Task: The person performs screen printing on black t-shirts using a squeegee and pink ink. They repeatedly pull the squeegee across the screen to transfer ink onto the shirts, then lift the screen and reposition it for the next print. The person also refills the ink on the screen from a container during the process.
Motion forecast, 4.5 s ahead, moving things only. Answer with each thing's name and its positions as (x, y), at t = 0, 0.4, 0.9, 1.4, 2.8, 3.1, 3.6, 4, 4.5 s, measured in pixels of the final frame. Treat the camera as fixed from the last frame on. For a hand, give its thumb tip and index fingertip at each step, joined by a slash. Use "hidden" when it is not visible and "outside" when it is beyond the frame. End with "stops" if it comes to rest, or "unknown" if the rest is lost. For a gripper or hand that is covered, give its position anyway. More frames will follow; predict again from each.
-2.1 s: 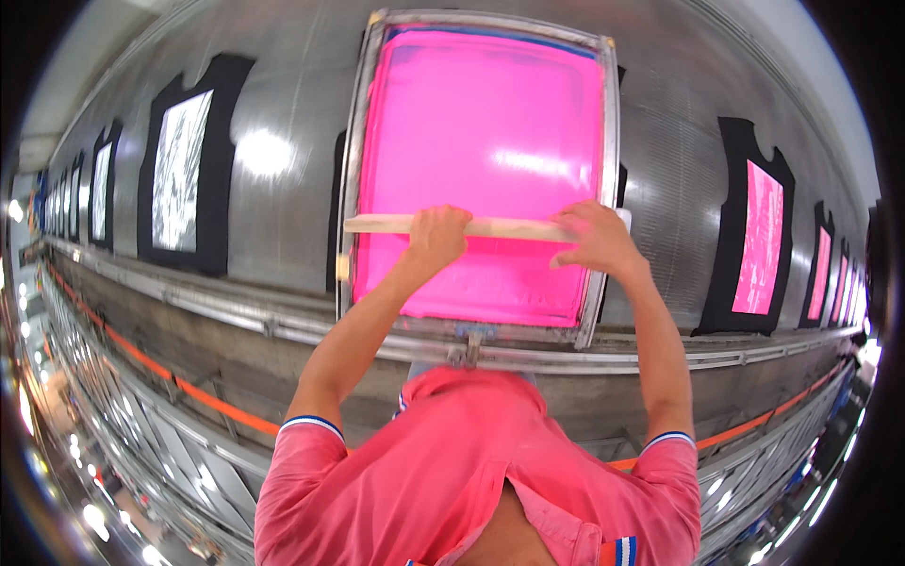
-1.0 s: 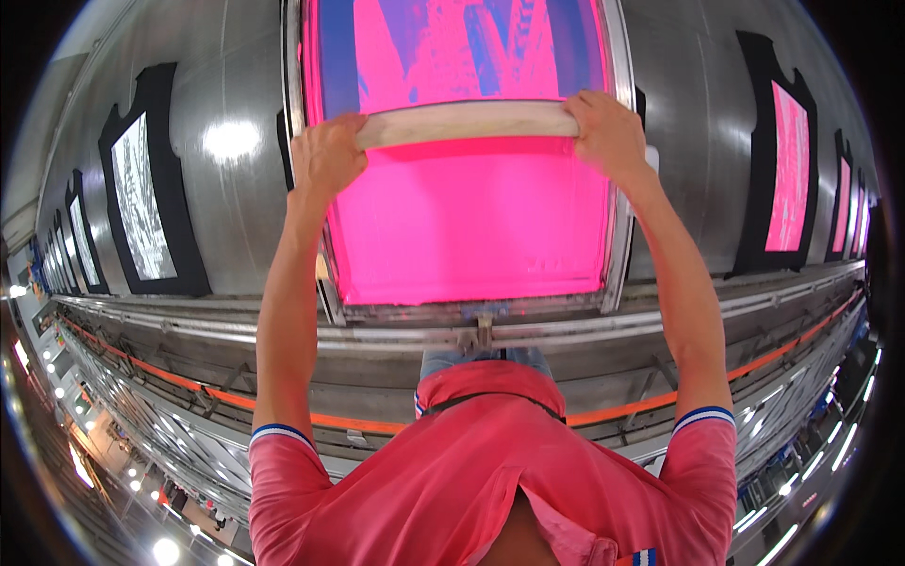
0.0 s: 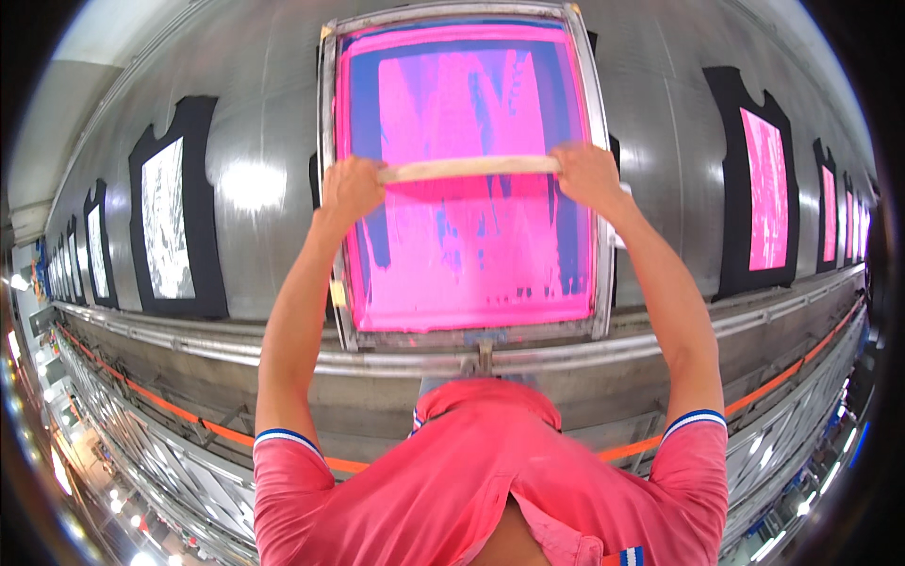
wooden squeegee: (470, 170) (456, 33) (462, 119) (473, 305) (465, 223) (453, 94) (460, 34) (468, 193) (451, 334)
left hand: (373, 180)/(383, 167) (364, 46)/(371, 39) (365, 138)/(378, 116) (381, 320)/(393, 295) (420, 234)/(426, 223) (403, 107)/(409, 98) (436, 42)/(443, 33) (440, 200)/(448, 185) (438, 342)/(442, 317)
right hand: (566, 168)/(559, 161) (546, 31)/(538, 25) (559, 120)/(549, 109) (562, 308)/(556, 292) (619, 184)/(615, 187) (627, 186)/(625, 192) (632, 200)/(627, 205) (627, 178)/(628, 184) (633, 167)/(639, 172)

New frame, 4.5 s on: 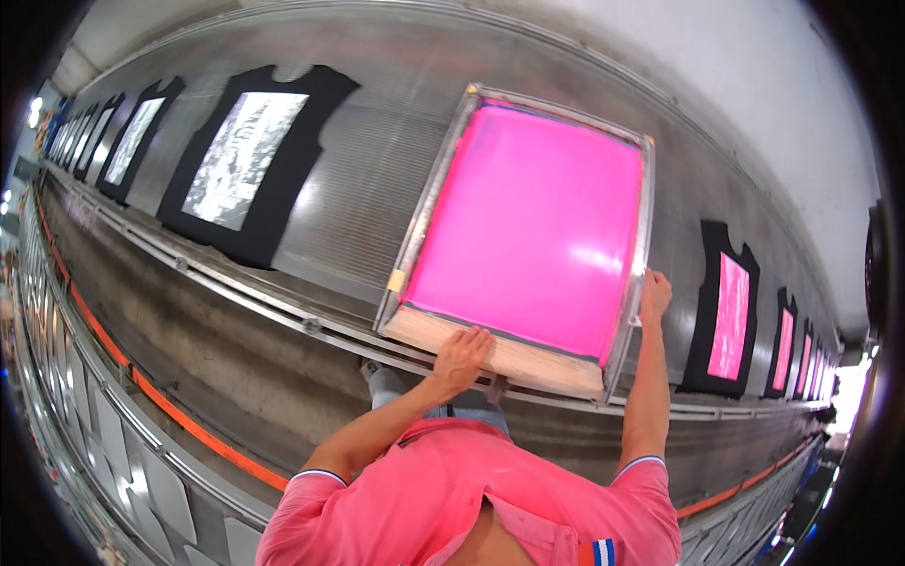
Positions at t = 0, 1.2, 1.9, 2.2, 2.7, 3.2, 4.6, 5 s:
wooden squeegee: (492, 354) (220, 239) (213, 240) (227, 190) (293, 80) (264, 128) (285, 94) (295, 81)
metal-framed printing screen: (530, 233) (279, 151) (274, 160) (267, 162) stops
left hand: (477, 359)/(491, 337) (197, 229)/(206, 225) (195, 230)/(203, 225) (212, 189)/(221, 189) (255, 82)/(259, 80) (225, 126)/(237, 120) (246, 93)/(254, 92) (253, 80)/(261, 78)
right hand: (647, 269)/(648, 276) (329, 171)/(335, 173) (331, 178)/(333, 180) (250, 190)/(270, 188) (336, 83)/(339, 83) (309, 132)/(306, 127) (330, 96)/(330, 96) (341, 83)/(342, 81)

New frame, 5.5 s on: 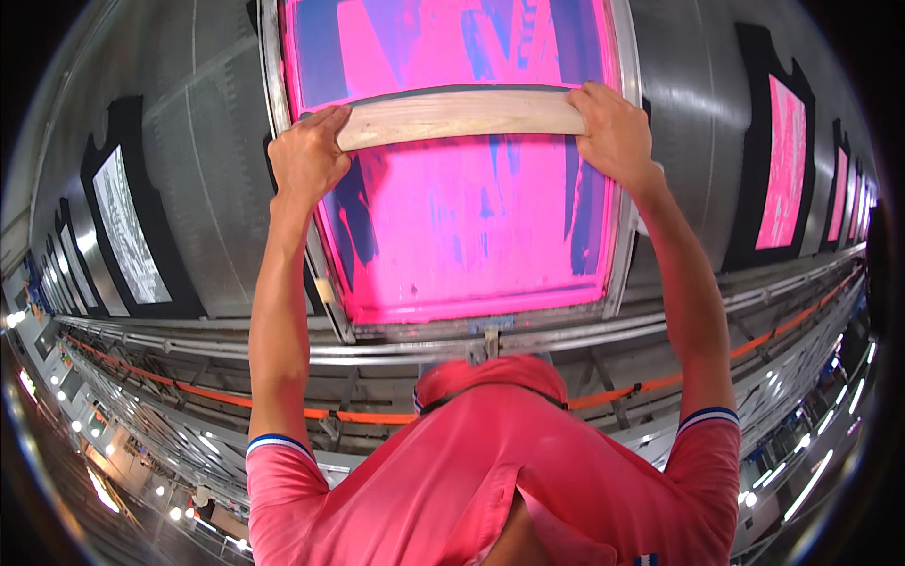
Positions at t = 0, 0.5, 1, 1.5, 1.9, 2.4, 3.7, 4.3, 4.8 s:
wooden squeegee: (462, 115) (477, 306) (472, 281) (475, 295) (470, 294) (473, 299) (450, 13) (460, 19) (478, 312)
metal-framed printing screen: (460, 134) (460, 134) (460, 134) (460, 110) (454, 113) (457, 114) (466, 131) (476, 131) (459, 124)
left hand: (329, 141)/(346, 107) (373, 320)/(386, 294) (436, 287)/(441, 276) (456, 301)/(459, 294) (451, 301)/(456, 289) (451, 305)/(455, 294) (412, 12)/(408, 11) (435, 15)/(437, 12) (458, 318)/(464, 296)
right hand: (590, 118)/(576, 100) (574, 303)/(569, 293) (590, 237)/(608, 195) (639, 143)/(635, 135) (640, 138)/(635, 131) (641, 144)/(637, 138) (654, 166)/(651, 158) (661, 169)/(659, 162) (652, 137)/(651, 133)

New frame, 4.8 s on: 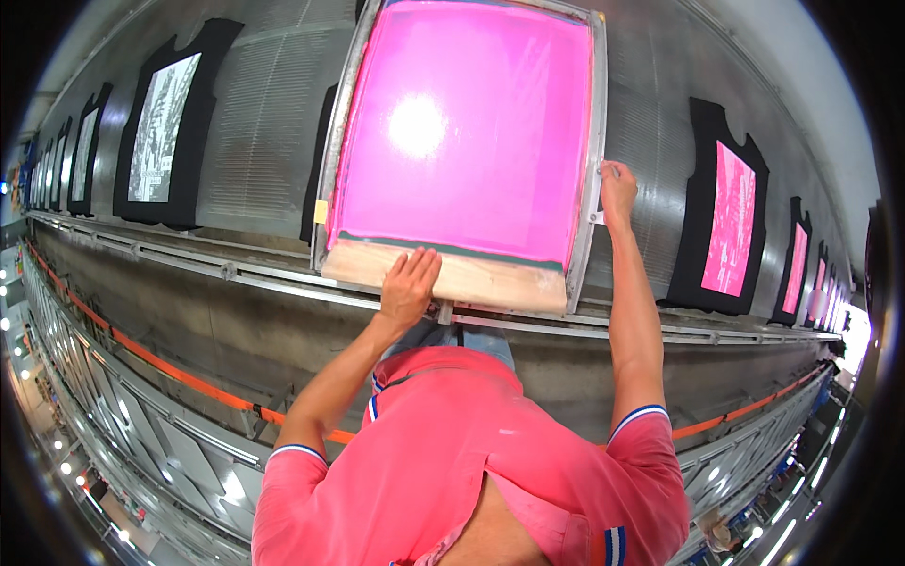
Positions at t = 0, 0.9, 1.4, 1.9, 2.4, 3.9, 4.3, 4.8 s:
wooden squeegee: (445, 276) (227, 236) (175, 228) (160, 224) (160, 222) (165, 119) (150, 216) (152, 197)
metal-framed printing screen: (464, 139) (247, 104) (196, 117) (178, 124) (177, 130) stops
left hand: (426, 279)/(437, 256) (196, 243)/(207, 222) (152, 234)/(160, 217) (143, 228)/(149, 214) (142, 225)/(149, 213) (139, 130)/(149, 116) (131, 219)/(136, 206) (131, 197)/(138, 188)
right hand: (606, 163)/(606, 164) (320, 106)/(339, 101) (237, 126)/(247, 121) (225, 127)/(233, 125) (226, 124)/(234, 124) (193, 112)/(193, 105) (170, 214)/(172, 215) (177, 195)/(179, 194)

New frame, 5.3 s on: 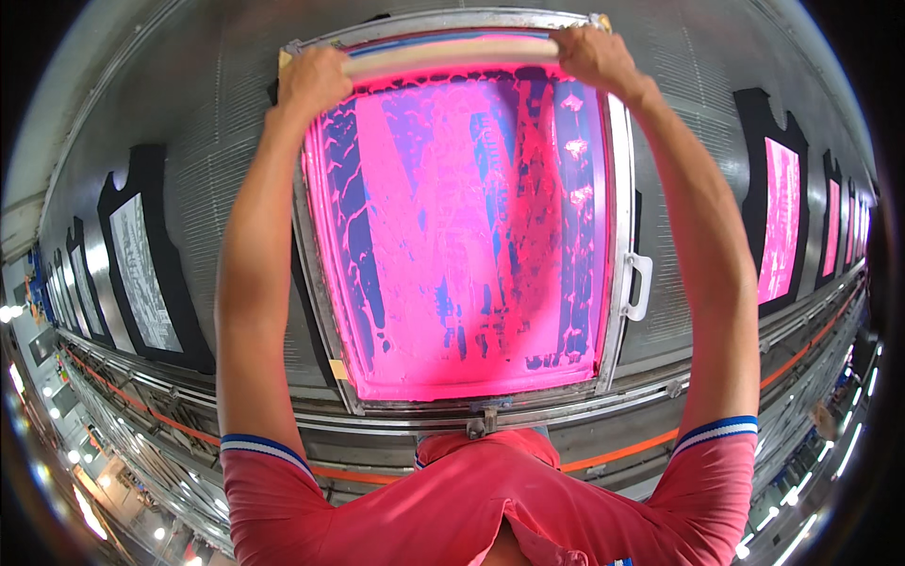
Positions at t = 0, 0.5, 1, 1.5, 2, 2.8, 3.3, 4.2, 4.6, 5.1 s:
wooden squeegee: (452, 55) (459, 131) (475, 351) (465, 362) (480, 376) (481, 378) (474, 292) (476, 168) (475, 358) (418, 396)
metal-framed printing screen: (464, 215) (464, 215) (464, 215) (464, 215) (470, 203) (467, 209) (472, 209) (483, 211) (471, 203) (397, 248)
left hand: (338, 78)/(348, 66) (344, 153)/(358, 124) (380, 360)/(390, 335) (407, 382)/(399, 360) (455, 385)/(461, 366) (454, 388)/(461, 372) (429, 288)/(434, 286) (438, 162)/(450, 152) (456, 366)/(460, 343) (404, 397)/(407, 382)
right hand: (564, 49)/(563, 48) (575, 128)/(563, 117) (566, 340)/(563, 333) (546, 382)/(552, 335) (635, 230)/(631, 222) (637, 227)/(633, 222) (640, 238)/(637, 233) (652, 240)/(651, 236) (645, 221)/(645, 217) (635, 225)/(633, 221)

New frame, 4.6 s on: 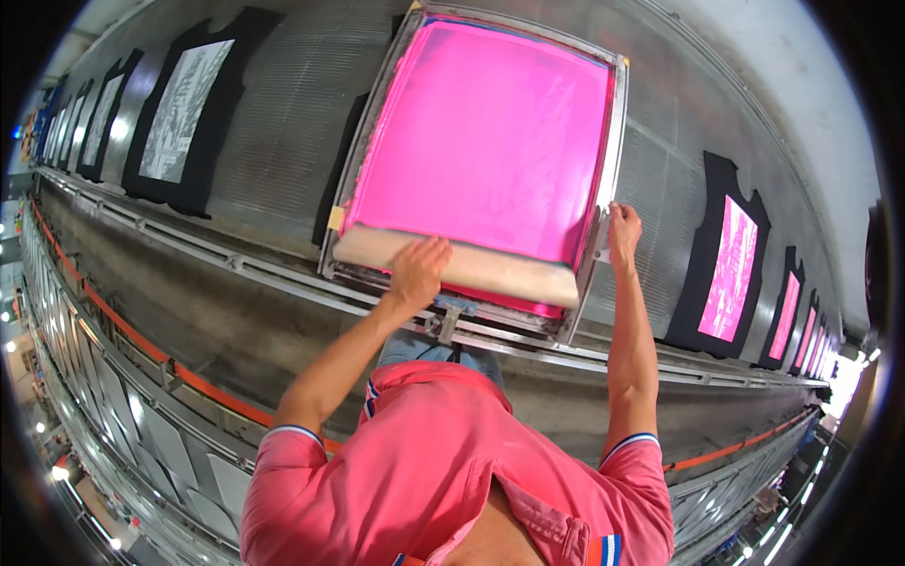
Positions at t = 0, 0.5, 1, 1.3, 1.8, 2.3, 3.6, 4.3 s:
wooden squeegee: (457, 265) (395, 280) (244, 196) (181, 202) (161, 206) (170, 174) (212, 63) (198, 86)
metal-framed printing screen: (488, 158) (430, 146) (273, 110) (215, 116) (201, 122) (215, 123) (205, 118) (205, 118)
left hand: (438, 266)/(448, 247) (380, 280)/(391, 261) (227, 200)/(234, 194) (171, 202)/(180, 191) (153, 207)/(163, 195) (158, 174)/(165, 171) (197, 67)/(203, 63) (170, 92)/(181, 81)
right hand: (614, 205)/(614, 209) (608, 182)/(606, 188) (400, 96)/(407, 102) (297, 106)/(305, 106) (276, 116)/(284, 118) (266, 115)/(277, 116) (248, 58)/(253, 56) (231, 81)/(232, 77)

